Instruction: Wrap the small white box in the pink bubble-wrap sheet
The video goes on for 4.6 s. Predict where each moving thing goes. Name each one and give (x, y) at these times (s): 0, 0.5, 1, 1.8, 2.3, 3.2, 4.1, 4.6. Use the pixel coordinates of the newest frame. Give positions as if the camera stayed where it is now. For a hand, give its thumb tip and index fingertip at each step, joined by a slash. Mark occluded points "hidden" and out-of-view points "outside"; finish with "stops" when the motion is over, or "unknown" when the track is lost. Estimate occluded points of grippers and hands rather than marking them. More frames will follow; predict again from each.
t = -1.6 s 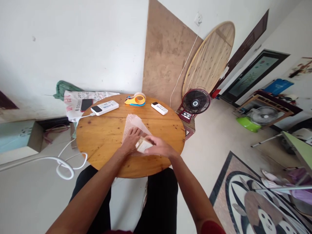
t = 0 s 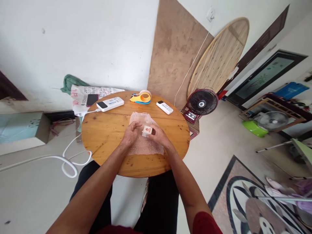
small white box: (147, 131) (146, 131) (147, 131) (148, 131) (149, 132) (154, 131) stops
pink bubble-wrap sheet: (146, 135) (146, 135) (146, 135) (146, 135) (152, 137) (154, 127) stops
left hand: (139, 130)/(140, 123) (139, 131)/(141, 124) (141, 130)/(142, 125) (140, 131)/(141, 124) (143, 144)/(145, 138) (144, 133)/(142, 135) (147, 127)/(144, 128) (149, 129)/(144, 130)
right hand: (147, 136)/(147, 129) (147, 136)/(146, 126) (148, 136)/(147, 125) (149, 137)/(148, 125) (151, 135)/(150, 124) (163, 125)/(156, 122) (154, 129)/(152, 129) (155, 131)/(155, 131)

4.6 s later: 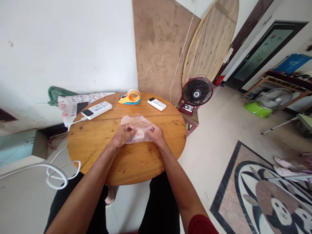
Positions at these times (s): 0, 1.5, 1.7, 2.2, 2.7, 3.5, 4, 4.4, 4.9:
left hand: (138, 131)/(134, 132) (126, 135)/(114, 132) (127, 136)/(118, 136) (127, 134)/(125, 137) (136, 131)/(134, 133) (139, 134)/(139, 134) (139, 135)/(141, 133) stops
right hand: (147, 131)/(147, 130) (137, 137)/(138, 135) (137, 137)/(138, 135) (136, 137)/(137, 133) (137, 138)/(136, 131) (141, 138)/(139, 129) (151, 129)/(151, 122) (151, 132)/(154, 130) (146, 128)/(147, 133)

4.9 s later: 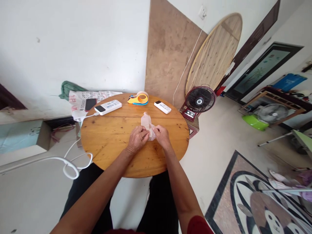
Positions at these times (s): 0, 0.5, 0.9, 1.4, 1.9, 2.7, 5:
left hand: (148, 133)/(149, 133) (146, 134)/(147, 131) (147, 134)/(146, 130) (146, 133)/(147, 130) (146, 133)/(148, 133) (147, 133)/(150, 121) (147, 133)/(150, 130)
right hand: (154, 128)/(154, 133) (150, 131)/(147, 134) (149, 135)/(145, 132) (150, 135)/(147, 129) (148, 121)/(150, 123) (149, 122)/(147, 123) unknown

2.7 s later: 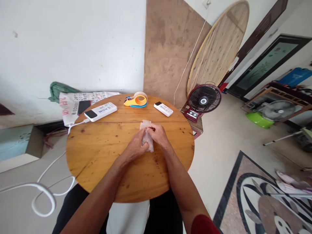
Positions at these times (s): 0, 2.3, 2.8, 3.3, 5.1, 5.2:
pink bubble-wrap sheet: (147, 135) (147, 137) (147, 135) (147, 135) (146, 145) (146, 146)
left hand: (146, 143)/(149, 128) (146, 143)/(149, 139) (145, 143)/(150, 138) (145, 143)/(150, 138) (144, 143)/(146, 140) (144, 145)/(147, 141)

